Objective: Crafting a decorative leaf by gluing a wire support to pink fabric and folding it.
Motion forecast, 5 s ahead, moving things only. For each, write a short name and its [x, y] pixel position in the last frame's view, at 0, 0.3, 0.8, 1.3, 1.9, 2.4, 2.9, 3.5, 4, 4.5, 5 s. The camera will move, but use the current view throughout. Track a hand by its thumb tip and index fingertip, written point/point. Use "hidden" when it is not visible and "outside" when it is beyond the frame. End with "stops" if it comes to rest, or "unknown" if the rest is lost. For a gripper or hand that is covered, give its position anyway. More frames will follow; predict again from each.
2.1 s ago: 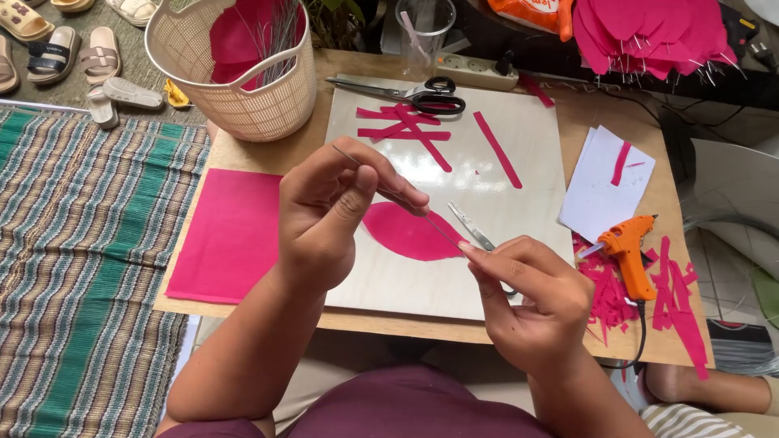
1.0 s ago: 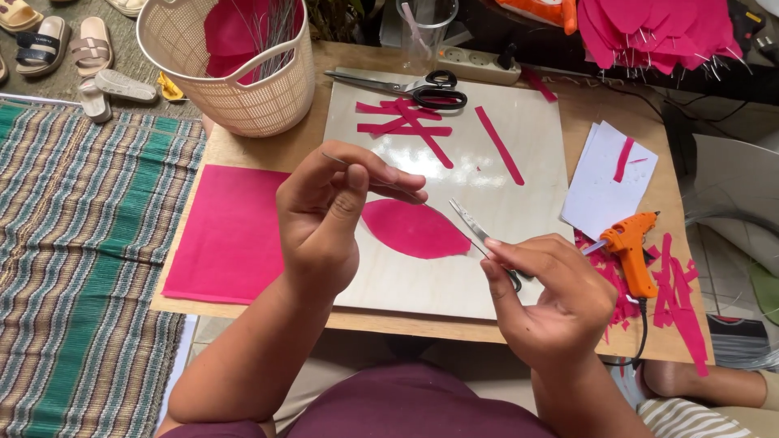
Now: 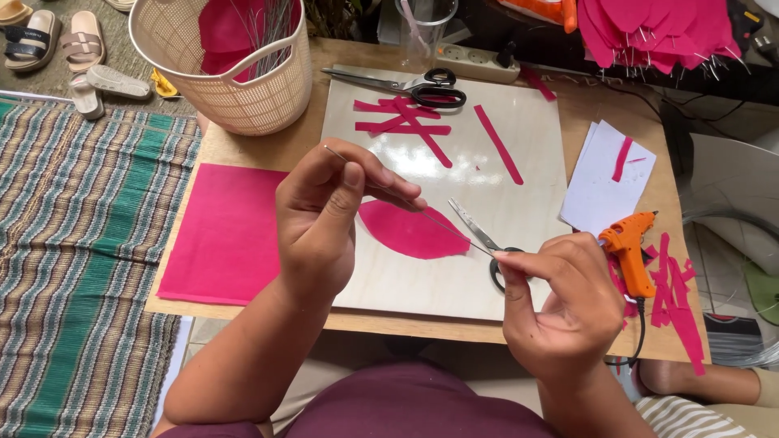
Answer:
thin metal wire: [411, 202] [412, 200] [417, 195] [419, 197] [415, 204] [417, 203] [418, 203] [423, 202] [425, 208] [436, 231] [458, 249]
left hand: [354, 166]/[382, 179] [356, 161]/[386, 177] [361, 149]/[388, 166] [352, 149]/[385, 165] [348, 149]/[378, 171] [347, 151]/[378, 170] [348, 154]/[378, 171] [356, 156]/[386, 168] [357, 164]/[387, 172] [360, 180]/[388, 192] [368, 194]/[395, 202]
right hand: [511, 255]/[504, 258] [508, 255]/[504, 258] [503, 253]/[503, 255] [506, 246]/[507, 250] [505, 252]/[499, 256] [504, 250]/[503, 254] [508, 249]/[510, 254] [514, 251]/[515, 248] [509, 258]/[512, 251] [540, 283]/[546, 283] [559, 305]/[567, 312]

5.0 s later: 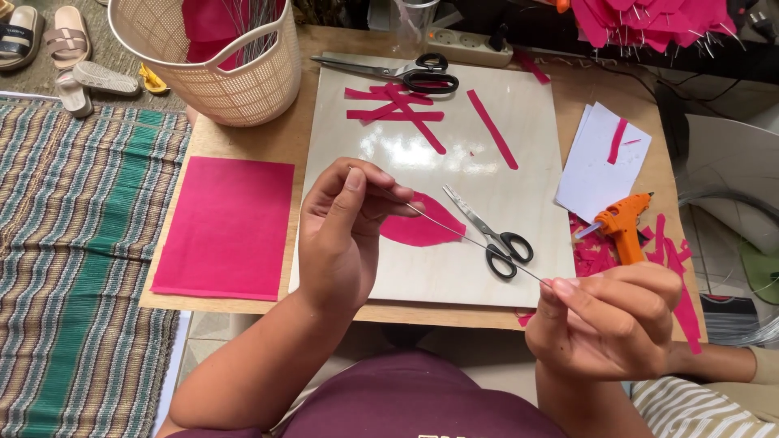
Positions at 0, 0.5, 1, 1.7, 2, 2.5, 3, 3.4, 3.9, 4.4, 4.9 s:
thin metal wire: [450, 230] [453, 232] [450, 227] [444, 228] [448, 233] [453, 229] [438, 228] [430, 227] [418, 228] [412, 229] [411, 227]
left hand: [358, 176]/[385, 184] [364, 173]/[387, 184] [362, 172]/[387, 182] [399, 189]/[420, 197] [404, 188]/[425, 200] [407, 188]/[429, 196] [412, 269]/[415, 244] [392, 240]/[388, 219] [388, 240]/[381, 210] [387, 237]/[375, 196] [389, 240]/[387, 204]
right hand: [553, 283]/[561, 289] [546, 284]/[556, 293] [537, 279]/[548, 289] [533, 297]/[545, 296] [537, 298]/[547, 304] [541, 289]/[550, 296] [535, 246]/[541, 254] [466, 261]/[470, 267] [456, 268]/[457, 270] [451, 266]/[449, 269] [448, 265]/[448, 268]

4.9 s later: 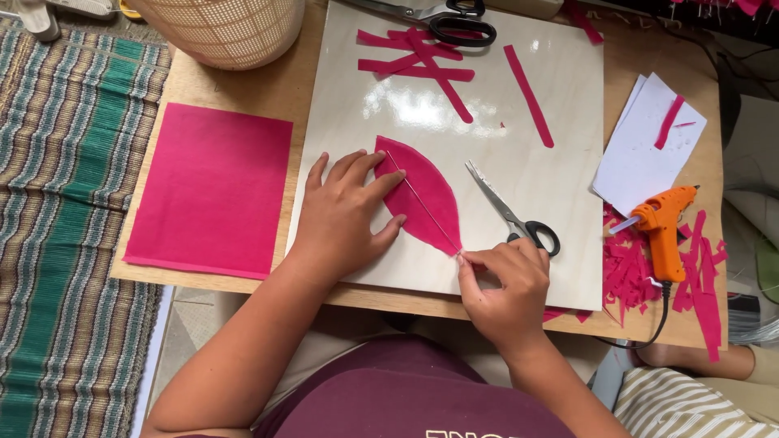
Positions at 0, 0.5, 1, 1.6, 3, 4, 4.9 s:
orange hot glue gun: [663, 219] [663, 219] [663, 219] [663, 219] [655, 218] [710, 198] [499, 163]
left hand: [399, 221]/[399, 179] [399, 218]/[401, 179] [415, 218]/[405, 174] [430, 224]/[422, 169] [418, 229]/[418, 166] stops
right hand: [463, 256]/[464, 259] [464, 267]/[463, 264] [459, 269]/[462, 266] [446, 273]/[446, 261] [637, 242]/[682, 232] [689, 232]/[733, 217] [507, 178]/[505, 203]

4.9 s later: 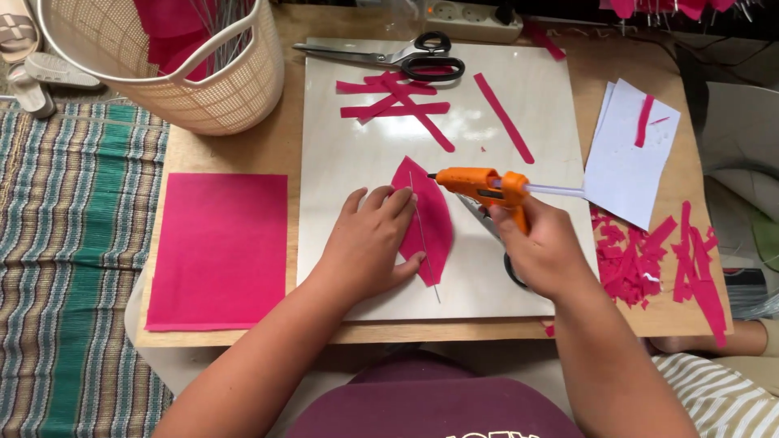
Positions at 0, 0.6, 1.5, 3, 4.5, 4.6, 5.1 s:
orange hot glue gun: [487, 189] [462, 180] [459, 180] [459, 186] [632, 189] stops
long pink fabric strip: [504, 118] [504, 118] [504, 118] [504, 118] [504, 118] [501, 116] [568, 113]
right hand: [496, 205]/[498, 226] [468, 187]/[473, 215] [467, 193]/[473, 217] [468, 203]/[478, 218] [551, 171]/[546, 157] [531, 165]/[529, 159] [641, 139]/[644, 127]

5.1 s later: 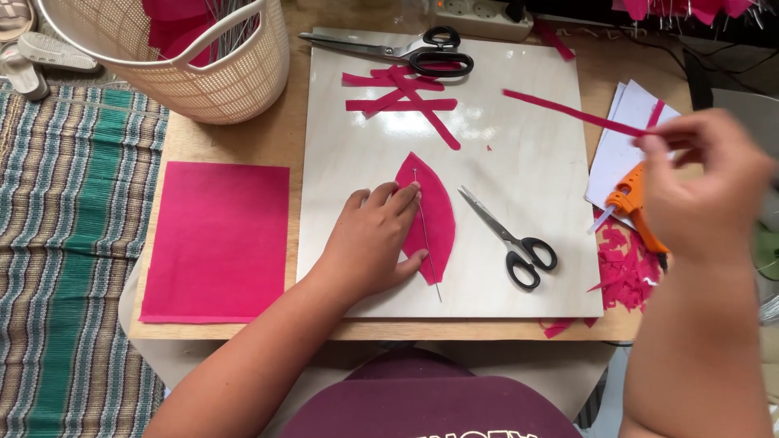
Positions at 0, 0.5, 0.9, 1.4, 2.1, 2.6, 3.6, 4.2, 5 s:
long pink fabric strip: [578, 114] [509, 191] [443, 265] [427, 234] [425, 225] stops

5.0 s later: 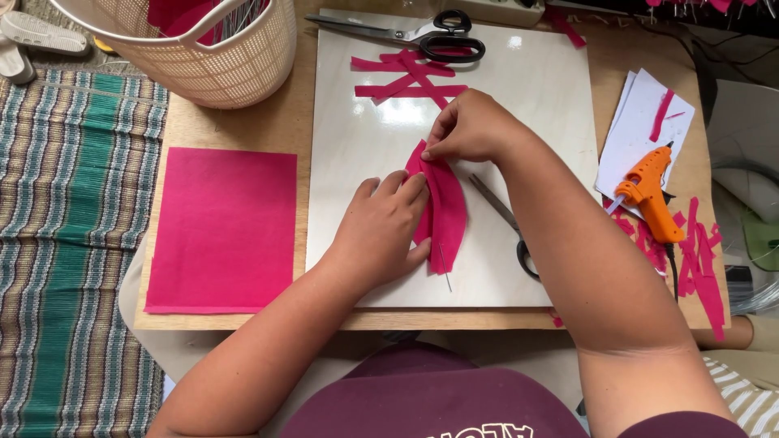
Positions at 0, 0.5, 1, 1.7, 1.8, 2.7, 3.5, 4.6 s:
left hand: [427, 239]/[422, 194] [431, 240]/[422, 197] [432, 241]/[423, 195] [436, 244]/[425, 192] [434, 245]/[425, 192] [429, 227]/[427, 176] [436, 235]/[430, 179] [441, 242]/[440, 181]
right hand: [429, 156]/[432, 151] [424, 160]/[433, 154] [428, 153]/[432, 150] [439, 274]/[445, 247] [448, 263]/[447, 252] [453, 264]/[452, 265] [454, 272]/[452, 272] [479, 291]/[461, 284]

